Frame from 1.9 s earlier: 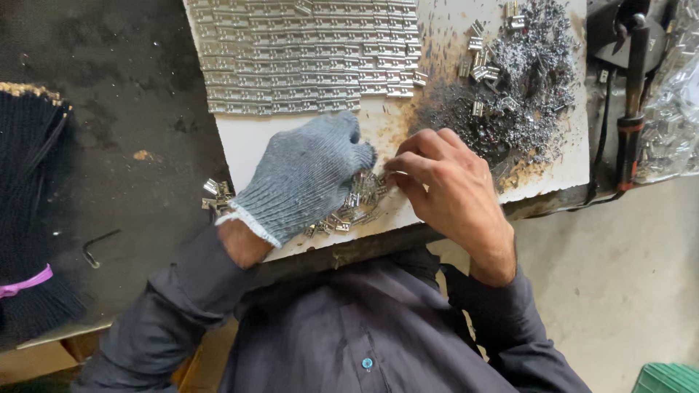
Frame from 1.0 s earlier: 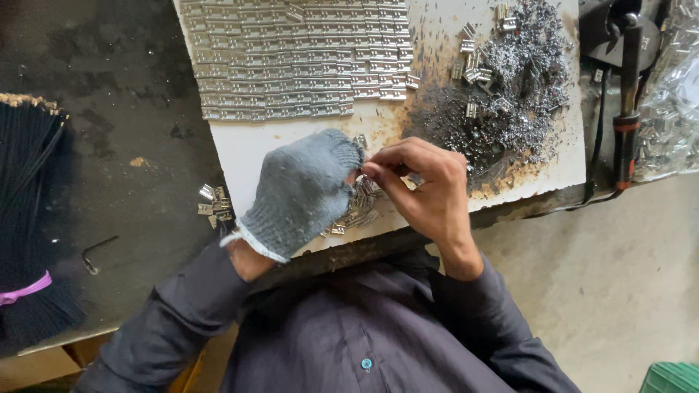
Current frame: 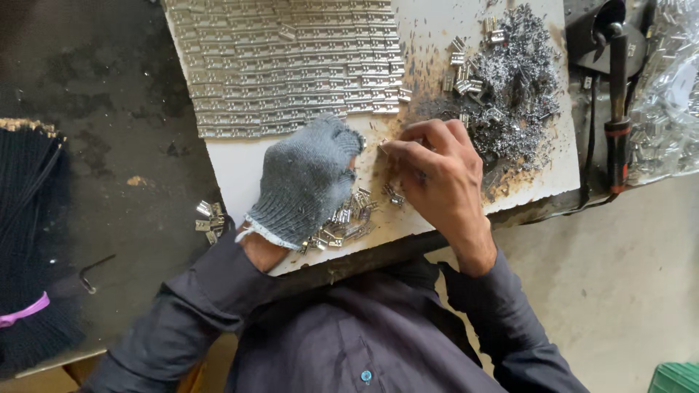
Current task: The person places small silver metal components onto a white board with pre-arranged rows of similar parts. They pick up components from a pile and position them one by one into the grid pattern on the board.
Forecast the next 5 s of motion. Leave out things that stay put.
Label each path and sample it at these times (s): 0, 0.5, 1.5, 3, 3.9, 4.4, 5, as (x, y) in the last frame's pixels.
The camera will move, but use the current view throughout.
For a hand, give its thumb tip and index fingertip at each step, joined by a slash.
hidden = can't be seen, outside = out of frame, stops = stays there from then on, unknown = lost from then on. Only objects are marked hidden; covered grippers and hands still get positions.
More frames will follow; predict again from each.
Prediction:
small silver metal clip: (383, 144) (367, 124) hidden hidden hidden hidden hidden
small silver metal clip: hidden hidden hidden (307, 175) (222, 163) (229, 162) (229, 162)
left hand: (350, 165)/(353, 149) (366, 137)/(350, 138) (378, 161)/(369, 148) (253, 182)/(244, 184) (209, 171)/(197, 161) (219, 170)/(197, 153) (215, 236)/(210, 226)
right hand: (402, 158)/(389, 143) (379, 130)/(377, 117) (404, 159)/(407, 142) (314, 180)/(307, 166) (245, 165)/(235, 157) (241, 167)/(227, 144) (296, 220)/(286, 204)

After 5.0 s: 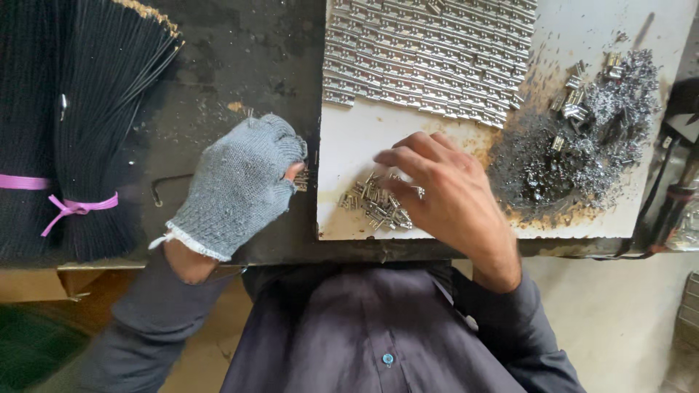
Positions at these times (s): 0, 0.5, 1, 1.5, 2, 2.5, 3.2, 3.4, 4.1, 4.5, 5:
small silver metal clip: hidden (391, 159) (384, 162) (378, 137) (373, 112) (373, 107) hidden hidden hidden hidden hidden
small silver metal clip: hidden hidden hidden hidden hidden (375, 151) (388, 123) (387, 114) hidden hidden hidden
small silver metal clip: hidden hidden hidden hidden hidden hidden hidden hidden hidden (416, 151) (413, 136)
left hand: (300, 169)/(298, 157) (369, 147)/(368, 134) (371, 155)/(365, 141) (367, 126)/(366, 119) (359, 124)/(362, 99) (360, 157)/(368, 146) (379, 135)/(381, 124) (378, 136)/(380, 119) (342, 196)/(342, 173) (399, 160)/(390, 148) (396, 148)/(396, 138)
right hand: (385, 180)/(380, 161) (393, 165)/(381, 148) (398, 173)/(381, 152) (393, 132)/(388, 121) (382, 113)/(385, 98) (411, 144)/(406, 141) (396, 150)/(416, 127) (413, 138)/(408, 125) (425, 190)/(417, 174) (427, 153)/(426, 145) (428, 149)/(423, 134)

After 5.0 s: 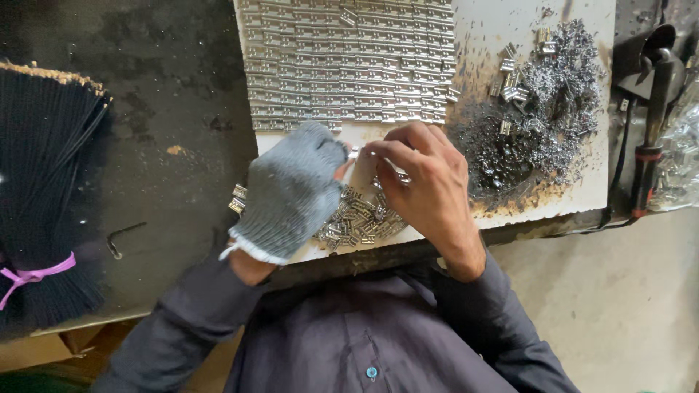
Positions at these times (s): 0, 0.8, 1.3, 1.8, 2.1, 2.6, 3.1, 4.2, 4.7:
small silver metal clip: hidden hidden (401, 145) (389, 127) (389, 123) hidden hidden hidden hidden
small silver metal clip: hidden hidden hidden hidden hidden (409, 181) (433, 152) hidden hidden
small silver metal clip: hidden hidden hidden hidden hidden hidden hidden (433, 165) (445, 151)
left hand: (345, 165)/(342, 156) (340, 196)/(338, 184) (361, 170)/(349, 162) (385, 144)/(374, 139) (384, 142)/(375, 132) (404, 192)/(396, 180) (405, 166)/(402, 158) (408, 179)/(401, 170) (420, 162)/(425, 147)
right hand: (380, 160)/(371, 146) (389, 193)/(379, 175) (401, 158)/(412, 143) (401, 142)/(395, 124) (394, 137)/(403, 105) (419, 187)/(418, 176) (435, 162)/(432, 145) (441, 167)/(446, 163) (447, 154)/(446, 138)

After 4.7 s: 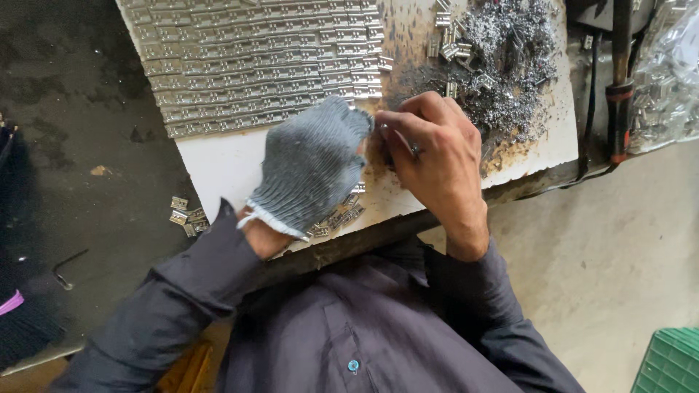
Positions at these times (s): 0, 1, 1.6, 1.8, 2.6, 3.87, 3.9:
small silver metal clip: hidden (370, 156) (256, 158) (235, 168) (205, 149) stops
small silver metal clip: hidden hidden (202, 179) (191, 168) (184, 150) stops
left hand: (358, 143)/(359, 127) (325, 190)/(329, 181) (202, 186)/(187, 185) (188, 174)/(177, 165) (185, 160)/(165, 144) (178, 224)/(169, 215) (178, 223)/(167, 215)
right hand: (386, 129)/(381, 113) (375, 162)/(370, 145) (266, 176)/(251, 163) (244, 176)/(232, 154) (251, 158)/(233, 145) (253, 192)/(242, 188) (254, 193)/(244, 189)

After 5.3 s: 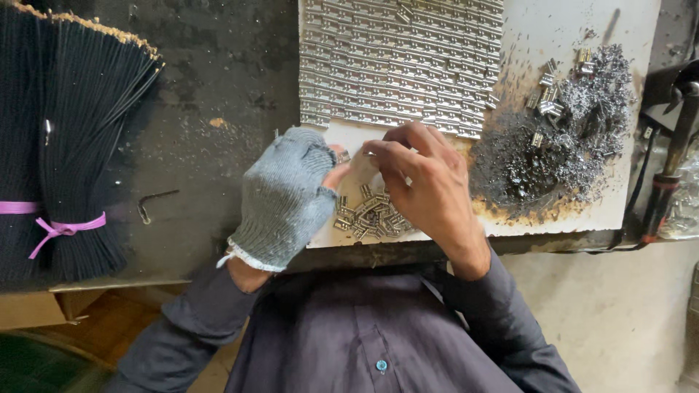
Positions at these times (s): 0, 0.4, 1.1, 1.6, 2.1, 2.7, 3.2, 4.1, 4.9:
small silver metal clip: (342, 157) (336, 128) (334, 126) hidden hidden hidden hidden hidden hidden
small silver metal clip: (368, 152) (349, 127) (348, 127) hidden hidden hidden hidden hidden hidden
small silver metal clip: hidden hidden (376, 151) (388, 156) (371, 130) (373, 128) hidden hidden hidden
small silver metal clip: hidden hidden hidden hidden hidden (385, 196) (393, 160) (398, 135) (398, 134)
left hand: (345, 167)/(339, 150) (334, 142)/(333, 114) (343, 176)/(345, 165) (349, 168)/(349, 162) (351, 158)/(363, 124) (323, 209)/(338, 196) (373, 168)/(378, 158) (386, 150)/(388, 126) (379, 176)/(376, 171)
right hand: (382, 161)/(368, 143) (358, 138)/(357, 114) (382, 162)/(380, 158) (393, 161)/(386, 152) (380, 140)/(380, 121) (393, 205)/(388, 196) (404, 164)/(400, 158) (404, 145)/(406, 123) (419, 180)/(415, 169)

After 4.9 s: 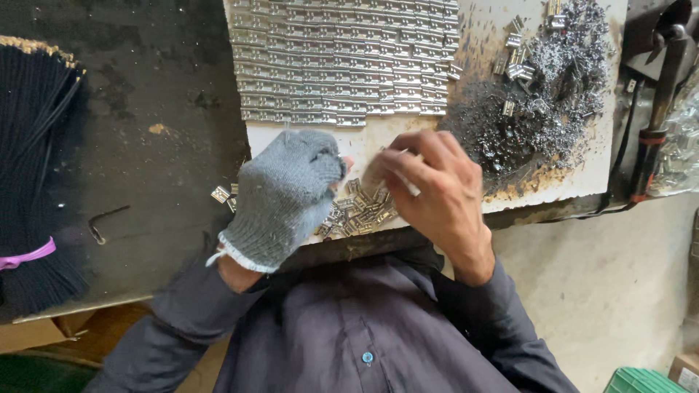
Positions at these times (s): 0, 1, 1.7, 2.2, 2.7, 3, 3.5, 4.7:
small silver metal clip: hidden hidden hidden (411, 142) (416, 110) (413, 111) hidden hidden
small silver metal clip: hidden hidden hidden hidden hidden hidden (433, 155) (447, 111)
left hand: (344, 168)/(339, 163) (374, 133)/(372, 117) (344, 179)/(355, 170) (380, 165)/(387, 153) (404, 137)/(406, 111) (393, 167)/(389, 155) (410, 181)/(399, 159) (434, 130)/(437, 113)
right hand: (390, 166)/(382, 156) (395, 130)/(400, 102) (401, 182)/(391, 169) (425, 161)/(419, 140) (428, 125)/(427, 104) (423, 166)/(426, 143) (440, 162)/(436, 152) (451, 123)/(457, 100)

